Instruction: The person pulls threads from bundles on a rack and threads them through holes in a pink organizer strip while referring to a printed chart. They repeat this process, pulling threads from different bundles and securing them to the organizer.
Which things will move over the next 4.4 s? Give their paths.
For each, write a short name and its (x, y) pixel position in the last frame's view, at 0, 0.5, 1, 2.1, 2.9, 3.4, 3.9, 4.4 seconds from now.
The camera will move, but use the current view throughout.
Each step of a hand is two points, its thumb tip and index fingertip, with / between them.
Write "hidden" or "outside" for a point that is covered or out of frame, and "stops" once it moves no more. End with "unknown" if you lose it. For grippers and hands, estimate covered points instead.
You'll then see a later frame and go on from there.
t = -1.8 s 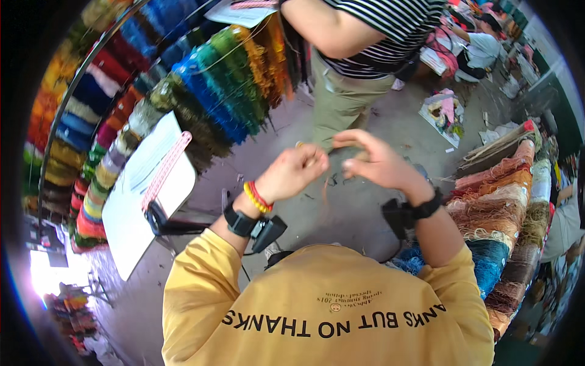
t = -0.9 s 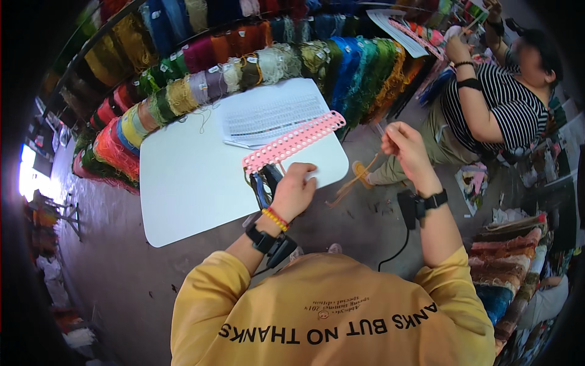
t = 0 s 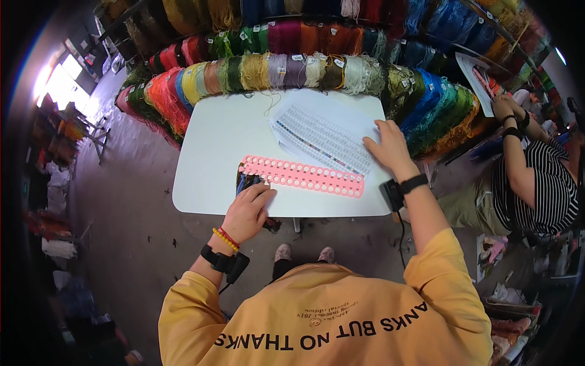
pink thread organizer strip: (302, 176) (266, 175) (268, 179) (228, 179) (265, 185) (263, 190) (263, 194) (256, 193)
printed paper chart: (324, 135) (285, 163) (270, 153) stops
peach-orange thread strands: (379, 195) (365, 181) (345, 189) (351, 185) (322, 180) (307, 171) (302, 170) (293, 168)
left hand: (264, 208)/(272, 191) (216, 169)/(230, 164) (236, 176)/(242, 172) (213, 153)/(220, 147) (247, 165)/(246, 159) (240, 163)/(247, 154) (241, 162)/(246, 155) (225, 157)/(227, 159)
right hand: (368, 143)/(379, 125) (310, 205)/(326, 190) (279, 206)/(284, 195) (293, 199)/(296, 191) (272, 172)/(272, 168) (250, 152)/(252, 152) (243, 156)/(247, 154) (245, 165)/(248, 159)

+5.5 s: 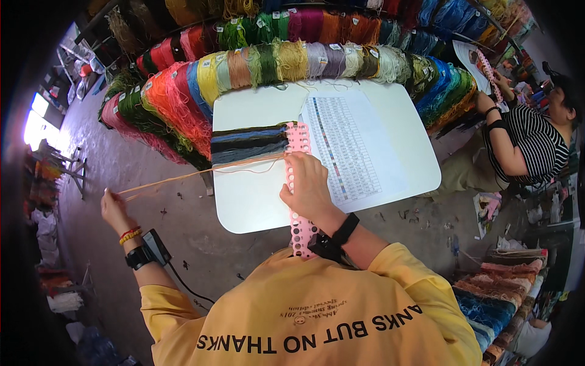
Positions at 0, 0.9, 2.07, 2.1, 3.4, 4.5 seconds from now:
pink thread organizer strip: (298, 174) (307, 177) (309, 182) (308, 182) (290, 177) (325, 177)
printed paper chart: (353, 149) (352, 150) (354, 153) (356, 154) (383, 185) (368, 179)
peach-orange thread strands: (201, 172) (248, 165) (253, 164) (253, 163) hidden (255, 192)
left hand: (105, 188)/(111, 190) (294, 174)/(294, 173) (297, 171)/(296, 169) (297, 172)/(297, 169) (276, 176)/(279, 172) (314, 168)/(322, 170)
right hand: (289, 186)/(290, 157) (390, 161)/(400, 151) (389, 156)/(391, 157) (390, 158)/(392, 159) (425, 211)/(420, 206) (402, 200)/(404, 187)

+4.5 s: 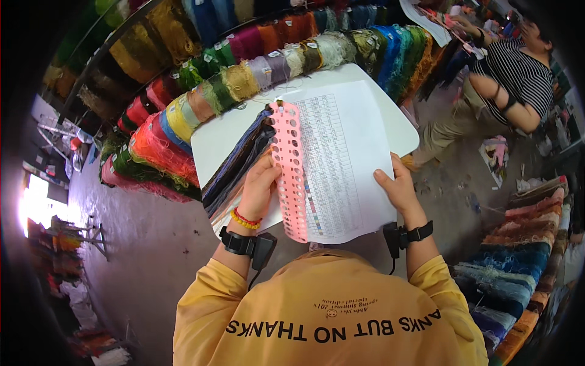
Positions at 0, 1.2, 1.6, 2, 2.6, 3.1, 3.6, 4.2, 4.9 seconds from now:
pink thread organizer strip: (290, 171) (521, 219) (543, 199) (551, 197) (560, 240) (561, 237) (561, 237) hidden hidden
printed paper chart: (340, 161) (493, 240) (506, 241) (533, 236) (529, 283) (569, 252) stops
left hand: (278, 167)/(285, 166) (515, 208)/(518, 212) (536, 193)/(539, 199) (545, 191)/(546, 195) (558, 244)/(556, 245) (564, 237)/(562, 236) (569, 220)/(569, 222) (564, 221)/(565, 224) (565, 222)/(564, 223)
right hand: (377, 170)/(377, 157) (520, 267)/(518, 257) (533, 250)/(527, 245) (552, 241)/(549, 241) (543, 288)/(540, 293) unknown

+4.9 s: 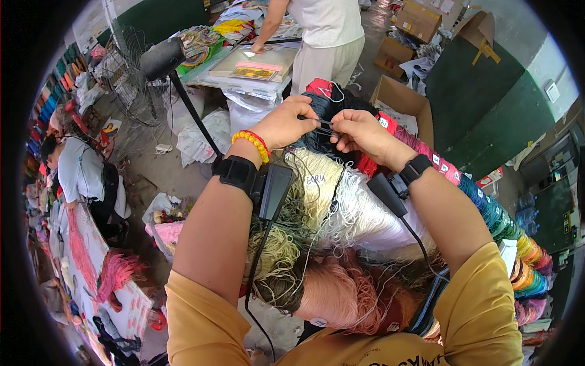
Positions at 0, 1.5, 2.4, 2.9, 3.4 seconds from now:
left hand: (315, 126)/(311, 124) (316, 134)/(315, 124) (319, 134)/(316, 125) (321, 129)/(320, 121) (309, 115)/(301, 93)

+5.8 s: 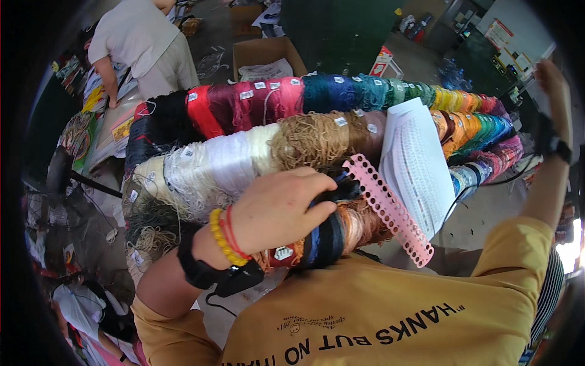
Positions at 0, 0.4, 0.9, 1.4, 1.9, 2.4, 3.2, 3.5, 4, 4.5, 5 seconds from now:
pink thread organizer strip: (388, 210) (388, 210) (388, 210) (387, 209) (375, 208) (379, 210) (369, 202) (361, 197) (360, 203) (364, 202) (362, 198)
dark blue-gray thread strands: hidden (433, 164) (432, 183) (436, 160) (411, 164) (414, 165) (416, 169) (425, 173) (417, 172) (417, 171) (410, 170)
left hand: (322, 198)/(325, 177) (413, 137)/(411, 114) (419, 136)/(416, 146) (378, 192)/(378, 192) (366, 202)/(361, 199) (376, 195)/(373, 195) (367, 212)/(364, 209) (358, 188)/(354, 179) (356, 194)/(350, 182) (358, 193)/(358, 184) (346, 188)/(348, 182)
right hand: (527, 66)/(520, 64) (410, 126)/(409, 128) (425, 156)/(402, 112) (400, 174)/(399, 170) (385, 187)/(383, 190) (386, 197)/(381, 184) (384, 196)/(381, 195) (385, 197)/(381, 194) (376, 191)/(374, 187) (373, 192)/(374, 186) (371, 189)/(368, 178)

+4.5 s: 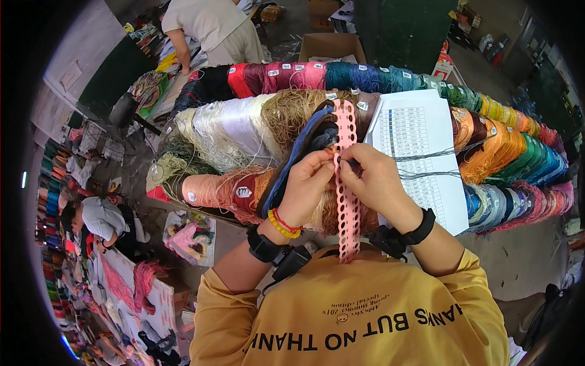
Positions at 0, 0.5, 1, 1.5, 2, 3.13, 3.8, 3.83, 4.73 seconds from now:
pink thread organizer strip: (346, 181) (349, 174) (348, 171) (347, 166) (346, 162) (343, 161) (336, 160) (336, 160) (340, 156)
dark blue-gray thread strands: (407, 158) (403, 157) (410, 156) (410, 148) (411, 145) (410, 147) (403, 147) (403, 147) (391, 163)
left hand: (332, 164)/(338, 157) (322, 157)/(329, 153) (325, 157)/(330, 156) (311, 137)/(315, 136) (312, 135)/(315, 135) (311, 141)/(315, 143) (304, 139)/(311, 141) (304, 139)/(312, 141) (308, 135)/(321, 135)
right hand: (344, 165)/(348, 160) (349, 165)/(350, 154) (357, 148)/(358, 149) (357, 143)/(360, 154) (357, 140)/(362, 153) (359, 147)/(360, 153) (356, 157)/(358, 153) (355, 157)/(357, 154) (336, 184)/(330, 184)

